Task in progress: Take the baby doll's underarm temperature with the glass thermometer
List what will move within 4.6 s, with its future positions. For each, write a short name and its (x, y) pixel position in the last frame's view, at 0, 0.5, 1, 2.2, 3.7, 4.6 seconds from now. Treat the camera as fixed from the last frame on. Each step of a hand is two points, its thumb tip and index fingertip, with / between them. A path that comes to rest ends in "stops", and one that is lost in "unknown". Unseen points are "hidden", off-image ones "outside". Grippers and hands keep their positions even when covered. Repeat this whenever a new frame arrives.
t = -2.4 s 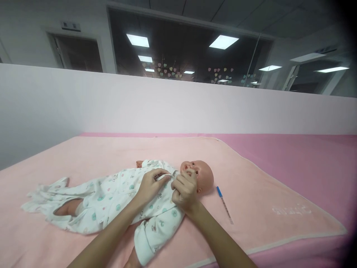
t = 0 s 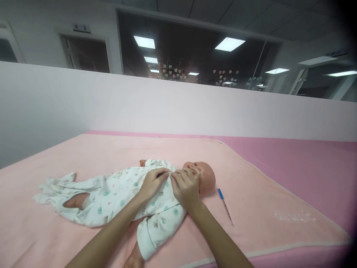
white patterned baby onesie: (125, 193) (125, 193) (125, 192) (126, 192) (124, 202) (126, 202)
left hand: (169, 173)/(175, 173) (169, 173)/(174, 171) (168, 172)/(174, 170) (169, 173)/(175, 171) (155, 179)/(152, 177) (155, 177)/(149, 177)
right hand: (174, 177)/(172, 176) (173, 177)/(171, 176) (174, 177)/(171, 177) (173, 177)/(172, 179) (158, 186)/(154, 183) (160, 185)/(156, 184)

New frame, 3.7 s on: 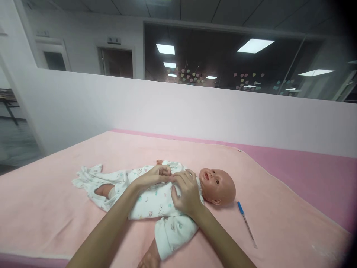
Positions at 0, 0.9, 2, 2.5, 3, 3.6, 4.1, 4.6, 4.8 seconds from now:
left hand: (174, 179)/(170, 176) (174, 177)/(168, 176) (174, 177)/(167, 174) (174, 178)/(164, 176) (172, 179)/(167, 177) (156, 184)/(159, 176) (156, 183)/(154, 177) (157, 181)/(159, 175) (163, 175)/(166, 175)
right hand: (175, 186)/(172, 183) (177, 185)/(174, 184) (176, 184)/(174, 185) (176, 184)/(176, 181) (178, 184)/(175, 183) (158, 189)/(156, 185) (157, 185)/(157, 187) (161, 189)/(156, 186) (180, 203)/(176, 192)

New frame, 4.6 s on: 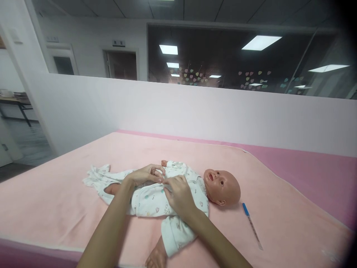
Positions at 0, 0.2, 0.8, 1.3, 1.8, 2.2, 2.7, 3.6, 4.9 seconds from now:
glass thermometer with blue tip: (252, 226) (252, 226) (249, 219) (215, 153) (197, 165) (195, 166) (194, 167) hidden hidden
white patterned baby onesie: (151, 198) (151, 197) (154, 187) (153, 188) (159, 188) (161, 188) (164, 189) (157, 191) (154, 188)
left hand: (162, 180)/(165, 174) (169, 175)/(171, 174) (196, 184)/(196, 177) (185, 163)/(189, 164) (193, 159)/(187, 166) (196, 162)/(189, 168) (195, 158)/(188, 166) (179, 157)/(178, 155) (185, 164)/(179, 163)
right hand: (166, 188)/(162, 185) (185, 202)/(182, 191) (260, 230)/(259, 238) (227, 153)/(228, 158) (201, 162)/(202, 162) (198, 163)/(196, 163) (195, 170)/(194, 161) (201, 172)/(196, 172) (205, 162)/(206, 169)

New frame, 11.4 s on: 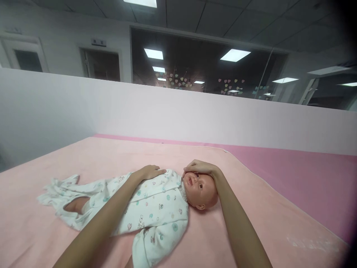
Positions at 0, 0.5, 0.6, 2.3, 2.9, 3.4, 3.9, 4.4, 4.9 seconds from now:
glass thermometer with blue tip: hidden hidden hidden (171, 166) (189, 145) (165, 145) (216, 160) (228, 217) (228, 219)
white patterned baby onesie: (129, 203) (129, 203) (129, 203) (130, 204) (129, 204) (129, 204) (129, 204) (123, 203) (122, 202)
left hand: (165, 170)/(161, 172) (174, 185)/(175, 173) (174, 189)/(176, 174) (167, 167)/(171, 170) (174, 146)/(178, 145) (161, 130)/(158, 138) (176, 149)/(176, 146) (178, 183)/(177, 186) (174, 182)/(177, 185)
right hand: (185, 170)/(185, 175) (186, 170)/(182, 169) (186, 170)/(181, 169) (178, 178)/(180, 180) (211, 145)/(204, 142) (186, 149)/(179, 145) (233, 171)/(227, 165) (238, 225)/(234, 222) (188, 192)/(185, 195)

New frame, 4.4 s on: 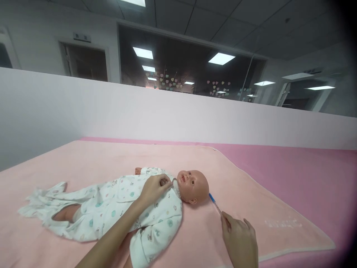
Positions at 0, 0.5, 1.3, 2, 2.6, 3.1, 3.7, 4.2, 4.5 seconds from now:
white patterned baby onesie: (119, 205) (118, 205) (120, 205) (123, 208) (125, 210) (126, 209) (121, 213) stops
left hand: (173, 182)/(172, 185) (169, 182)/(172, 185) (165, 177)/(170, 177) (166, 181)/(169, 180) (166, 182)/(169, 181) (168, 185)/(171, 183) (167, 186)/(171, 186) (168, 193)/(172, 183) (169, 190)/(172, 185)
right hand: (227, 216)/(224, 214) (182, 190)/(179, 194) (169, 194)/(164, 195) (168, 189)/(164, 189) (169, 192)/(163, 189) (170, 192)/(164, 187) (170, 191)/(164, 187) (171, 191)/(165, 191) (171, 190)/(165, 190)

